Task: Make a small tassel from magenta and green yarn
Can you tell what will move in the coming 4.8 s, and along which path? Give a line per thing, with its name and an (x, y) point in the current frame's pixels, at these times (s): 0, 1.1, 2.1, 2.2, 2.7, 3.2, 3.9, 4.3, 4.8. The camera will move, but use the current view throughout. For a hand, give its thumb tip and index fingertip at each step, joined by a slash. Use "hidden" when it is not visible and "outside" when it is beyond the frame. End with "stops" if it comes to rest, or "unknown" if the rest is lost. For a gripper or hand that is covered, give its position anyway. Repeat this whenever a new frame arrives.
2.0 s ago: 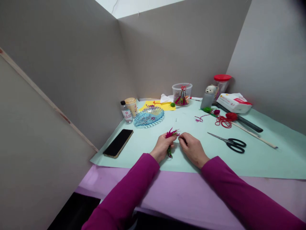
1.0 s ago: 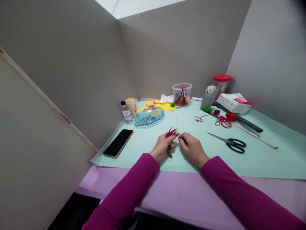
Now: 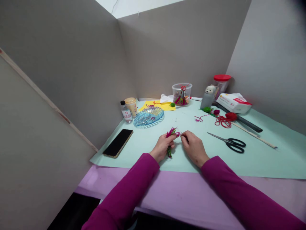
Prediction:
magenta and green yarn tassel: (171, 137) (173, 141) (190, 140) (191, 139) (181, 134) (173, 135) (175, 137) stops
thin metal needle: (181, 134) (190, 130) (195, 128) (195, 129) (191, 129) (186, 131) (179, 135) (179, 135) (187, 131)
left hand: (179, 136)/(176, 137) (168, 131)/(168, 131) (190, 144)/(192, 136) (190, 145)/(192, 138) (178, 136)/(178, 139) (172, 134)/(172, 138) (176, 135)/(176, 138) (177, 136)/(177, 139) (177, 137)/(177, 141)
right hand: (182, 137)/(182, 139) (186, 132)/(189, 136) (190, 131)/(193, 135) (190, 131)/(193, 134) (187, 130)/(187, 133) (188, 131)/(187, 135) (180, 139)/(179, 142) (181, 139)/(179, 141) (189, 133)/(188, 134)

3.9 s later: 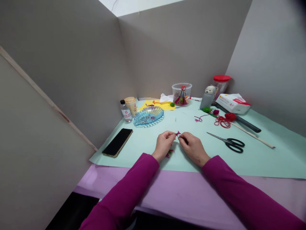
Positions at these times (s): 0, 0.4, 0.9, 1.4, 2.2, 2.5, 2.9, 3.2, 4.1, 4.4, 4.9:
thin metal needle: (179, 135) (179, 135) (188, 130) (180, 136) (186, 131) (179, 135) (178, 135) (179, 135) (179, 134) stops
right hand: (181, 139)/(180, 141) (181, 138)/(179, 141) (190, 132)/(188, 134) (181, 139)/(179, 141) (188, 134)/(187, 135) (181, 139)/(180, 141) (180, 140)/(179, 142) (180, 140)/(179, 141) (181, 138)/(181, 139) stops

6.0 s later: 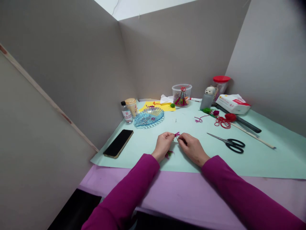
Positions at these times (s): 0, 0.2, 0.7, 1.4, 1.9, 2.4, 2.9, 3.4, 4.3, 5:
thin metal needle: (178, 137) (178, 137) (179, 136) (187, 130) (179, 136) (178, 136) (178, 136) (180, 135) (179, 136) hidden
right hand: (180, 140)/(179, 142) (180, 140)/(179, 142) (180, 140)/(179, 142) (189, 133)/(188, 135) (181, 140)/(180, 142) (180, 140)/(179, 142) (180, 140)/(179, 142) (182, 138)/(181, 140) (181, 139)/(182, 142) (181, 136)/(182, 134)

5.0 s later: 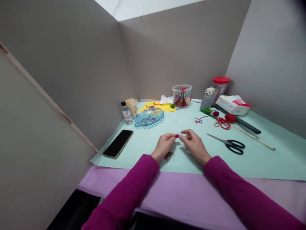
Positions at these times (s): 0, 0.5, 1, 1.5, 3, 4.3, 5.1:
magenta and green yarn tassel: (176, 137) (171, 148) (176, 141) (176, 141) (176, 139) (179, 141) (176, 140)
thin metal needle: hidden hidden hidden (180, 137) (180, 136) (189, 131) (179, 137)
right hand: (181, 136)/(182, 135) (184, 135)/(186, 139) (190, 132)/(189, 133) (182, 140)/(181, 143) (181, 139)/(181, 141) (186, 133)/(187, 138) (180, 140)/(179, 142)

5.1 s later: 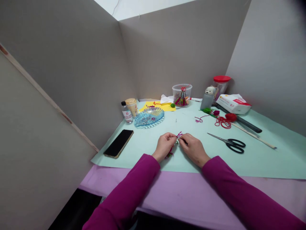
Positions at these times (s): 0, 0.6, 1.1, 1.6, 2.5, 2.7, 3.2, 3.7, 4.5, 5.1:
magenta and green yarn tassel: (176, 139) (178, 139) (179, 139) (177, 139) (176, 139) (177, 139) (177, 139) (178, 139) (179, 139) (176, 148)
thin metal needle: (179, 137) (183, 135) (187, 132) (192, 129) (179, 137) (179, 137) (180, 137) (183, 135) (186, 133) (190, 132)
right hand: (180, 140)/(179, 142) (182, 137)/(182, 140) (184, 136)/(185, 139) (194, 130)/(193, 132) (181, 140)/(179, 142) (180, 140)/(179, 142) (181, 140)/(180, 143) (183, 138)/(182, 140) (180, 136)/(183, 140) (184, 133)/(188, 139)

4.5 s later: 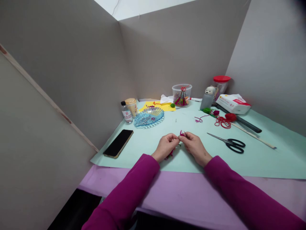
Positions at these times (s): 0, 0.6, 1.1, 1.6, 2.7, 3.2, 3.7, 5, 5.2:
magenta and green yarn tassel: (179, 139) (176, 148) (176, 149) (174, 144) (170, 146) stops
thin metal needle: (186, 133) (190, 131) (190, 132) (188, 132) hidden hidden (179, 137) (184, 133) (184, 134)
left hand: (181, 139)/(178, 142) (179, 142)/(181, 143) (180, 145)/(180, 139) (175, 134)/(174, 136) (177, 135)/(174, 139) stops
right hand: (180, 135)/(183, 140) (184, 133)/(188, 139) (184, 132)/(188, 138) (182, 134)/(187, 139) (188, 133)/(185, 133) (183, 137)/(180, 136) (180, 140)/(178, 142) (184, 135)/(184, 137) (184, 135)/(185, 140)

